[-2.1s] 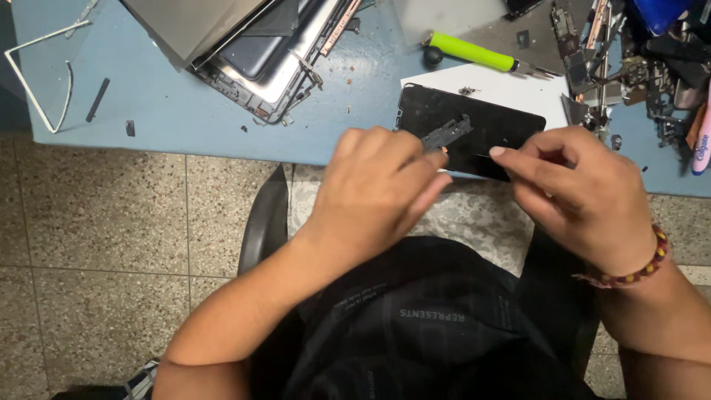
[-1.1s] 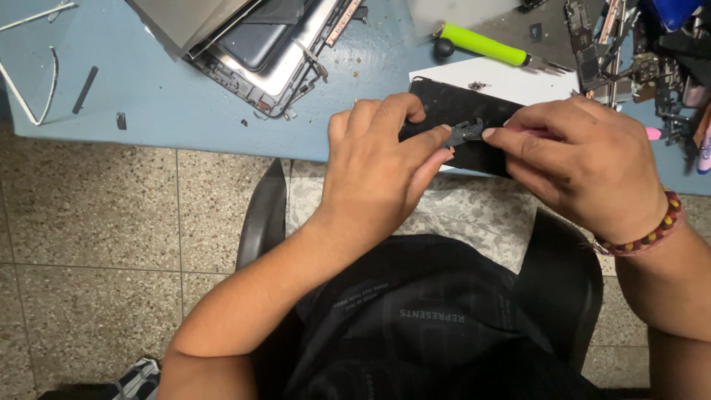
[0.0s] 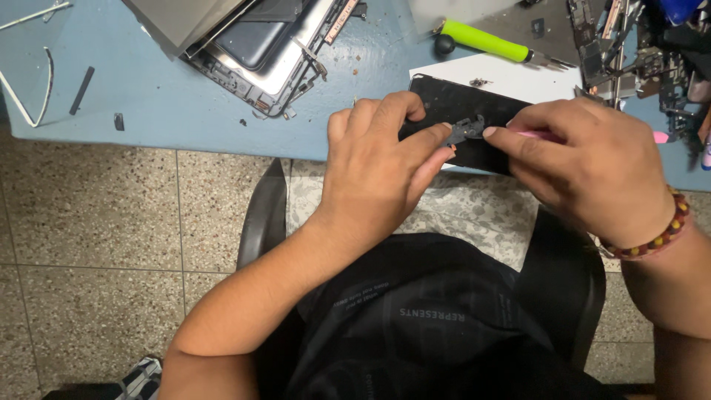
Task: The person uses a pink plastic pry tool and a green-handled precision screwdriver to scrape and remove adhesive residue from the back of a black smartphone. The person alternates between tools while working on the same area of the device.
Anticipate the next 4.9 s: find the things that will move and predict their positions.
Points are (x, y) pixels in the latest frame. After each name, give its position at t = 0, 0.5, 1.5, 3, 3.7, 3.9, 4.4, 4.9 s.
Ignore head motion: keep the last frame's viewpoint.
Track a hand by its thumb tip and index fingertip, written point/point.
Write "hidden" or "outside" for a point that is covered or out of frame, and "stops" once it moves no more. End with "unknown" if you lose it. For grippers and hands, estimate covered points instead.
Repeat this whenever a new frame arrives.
pink utility knife: (561, 136) (564, 133) (568, 133) (556, 149) (562, 145) (560, 151) (530, 232) (625, 195)
right hand: (511, 157)/(491, 136) (509, 154)/(490, 133) (505, 161)/(488, 136) (498, 156)/(478, 139) (504, 151)/(488, 130) (512, 153)/(503, 126) (531, 194)/(509, 181) (519, 198)/(514, 179)

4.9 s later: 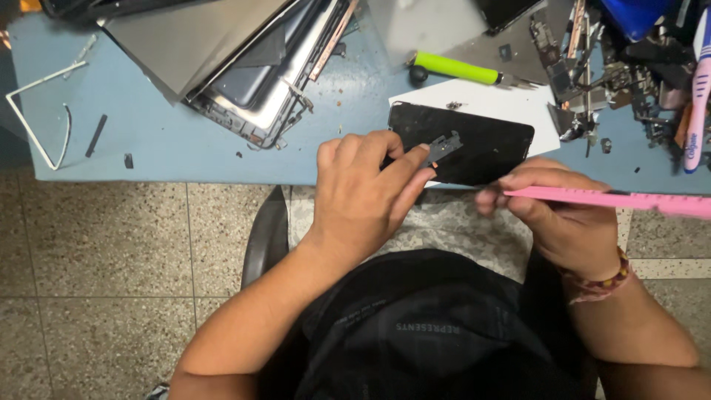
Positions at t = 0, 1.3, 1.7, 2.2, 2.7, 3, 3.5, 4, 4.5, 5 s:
pink utility knife: (611, 200) (573, 178) (562, 212) (560, 221) (567, 214) (562, 218) (519, 243) (576, 155) (541, 232) (507, 242)
right hand: (510, 209)/(504, 191) (470, 166)/(481, 151) (463, 169)/(470, 163) (461, 177)/(470, 168) (466, 177)/(474, 167) (472, 182)/(480, 173) (460, 190)/(469, 184) (483, 167)/(487, 152) (462, 191)/(473, 176) (460, 183)/(463, 176)

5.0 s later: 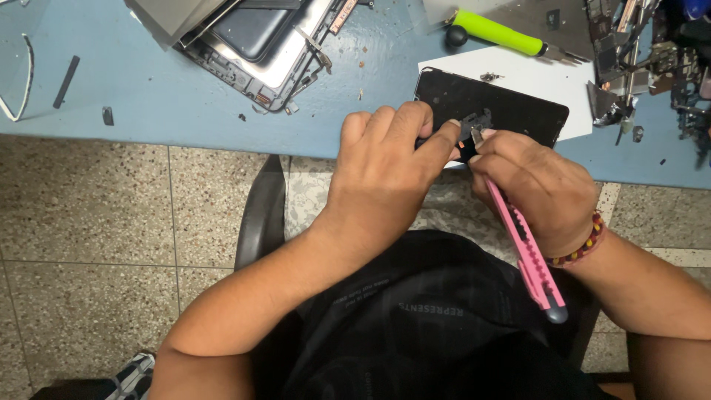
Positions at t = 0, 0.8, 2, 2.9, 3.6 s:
pink utility knife: (520, 231) (525, 231) (601, 210) (557, 192) (558, 193)
right hand: (474, 166)/(481, 159) (466, 161)/(480, 154) (523, 168)/(541, 163) (483, 150)/(504, 152) (486, 153)/(509, 150)

